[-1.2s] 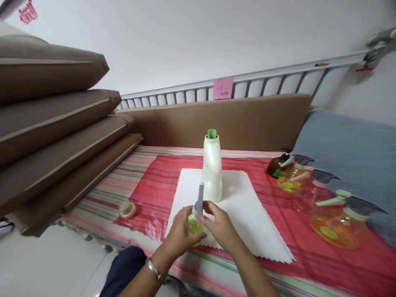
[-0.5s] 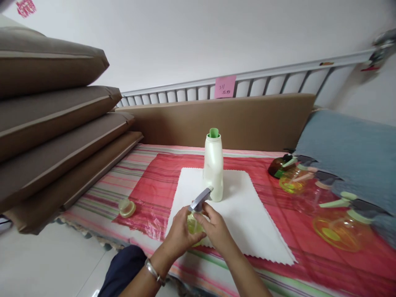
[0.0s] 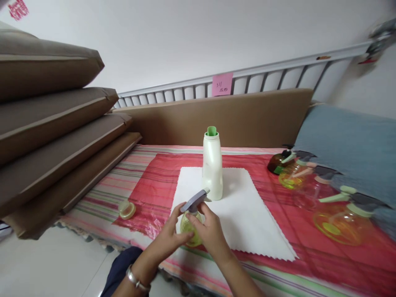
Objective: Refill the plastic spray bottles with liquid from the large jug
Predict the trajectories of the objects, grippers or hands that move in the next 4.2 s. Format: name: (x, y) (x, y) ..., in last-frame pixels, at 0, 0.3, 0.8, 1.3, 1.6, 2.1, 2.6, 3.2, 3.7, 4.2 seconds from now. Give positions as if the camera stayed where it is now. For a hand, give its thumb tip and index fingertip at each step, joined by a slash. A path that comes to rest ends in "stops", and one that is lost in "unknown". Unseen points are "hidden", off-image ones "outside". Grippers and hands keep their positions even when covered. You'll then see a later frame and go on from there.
yellow ribbed plastic bottle: (192, 231) (188, 231) (182, 219) (183, 219) (183, 219) (187, 218) (189, 221) (186, 220) (190, 229) (190, 227)
grey and pale green trigger spray head: (194, 201) (186, 203) (174, 197) (177, 198) (178, 197) (181, 201) (180, 207) (175, 208) stops
left hand: (194, 231)/(189, 204) (188, 212)/(185, 205) (178, 206)/(174, 201) (181, 208)/(178, 203) (183, 208)/(181, 199) (183, 210)/(182, 203) (183, 212)/(180, 200) (188, 211)/(183, 199) (182, 211)/(181, 203) (184, 226)/(179, 212)
right hand: (189, 213)/(189, 204) (184, 217)/(185, 206) (174, 230)/(183, 206) (175, 231)/(184, 207) (176, 228)/(184, 204) (179, 221)/(182, 203) (181, 221)/(184, 200) (177, 223)/(183, 201) (186, 215)/(184, 202) (182, 219)/(184, 206)

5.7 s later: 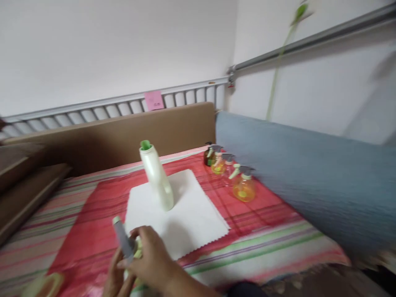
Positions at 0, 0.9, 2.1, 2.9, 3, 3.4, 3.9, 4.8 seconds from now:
yellow ribbed plastic bottle: (139, 262) (139, 267) (250, 243) (271, 222) (271, 222) (267, 243) stops
grey and pale green trigger spray head: (124, 239) (124, 241) (250, 208) (274, 192) (274, 191) (271, 212) stops
left hand: (133, 267)/(125, 247) (134, 264)/(122, 242) (139, 273)/(138, 255) unknown
right hand: (122, 266)/(130, 237) (138, 251)/(130, 240) (242, 193)/(246, 194) (258, 182)/(259, 181) (256, 182)/(256, 181) (257, 195)/(251, 176) outside/(172, 211) (159, 222)/(159, 173)

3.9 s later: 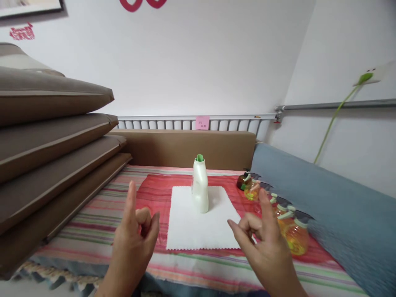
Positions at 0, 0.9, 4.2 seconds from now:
yellow ribbed plastic bottle: (296, 239) (296, 239) (244, 236)
grey and pale green trigger spray head: (301, 217) (301, 217) (246, 217)
left hand: (155, 209)/(129, 182) (160, 204)/(156, 178) (202, 223)/(202, 213)
right hand: (233, 216)/(259, 187) (224, 203)/(226, 176) (242, 243)/(246, 224)

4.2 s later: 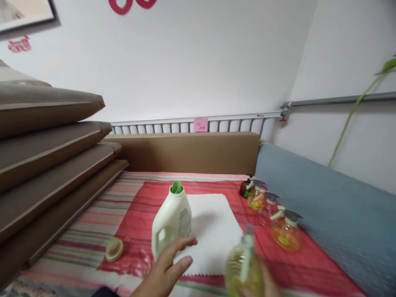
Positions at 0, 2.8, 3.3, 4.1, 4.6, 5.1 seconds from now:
yellow ribbed plastic bottle: (243, 273) hidden hidden (268, 231) (254, 211) (252, 214)
grey and pale green trigger spray head: (248, 242) (140, 222) (137, 222) stops
large white jug with green spout: (173, 224) (173, 224) (156, 240) (176, 257) (180, 253) (176, 256)
left hand: (189, 258)/(192, 241) (146, 220)/(142, 213) (164, 228)/(165, 220) (170, 226)/(176, 222) (177, 224)/(183, 219) (176, 224)/(183, 220)

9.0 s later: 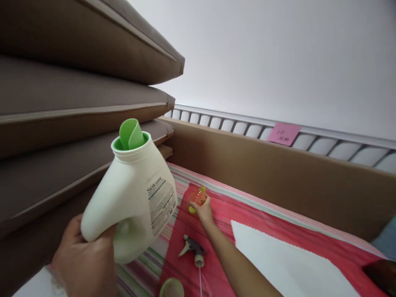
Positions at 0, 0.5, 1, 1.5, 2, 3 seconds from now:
grey and pale green trigger spray head: (193, 247) (193, 247) (213, 218) (231, 157) (206, 173) (200, 183)
large white jug with green spout: (133, 196) (140, 196) (138, 199) (140, 199) stops
left hand: (115, 217)/(101, 209) (121, 216)/(108, 207) (118, 216)/(108, 208) (121, 215)/(112, 206) (121, 216)/(115, 207) (122, 216)/(115, 208)
right hand: (194, 197)/(197, 193) (195, 250)/(197, 242) (215, 223)/(216, 221) (228, 160)/(234, 156) (207, 176)/(210, 171) (200, 188)/(200, 180)

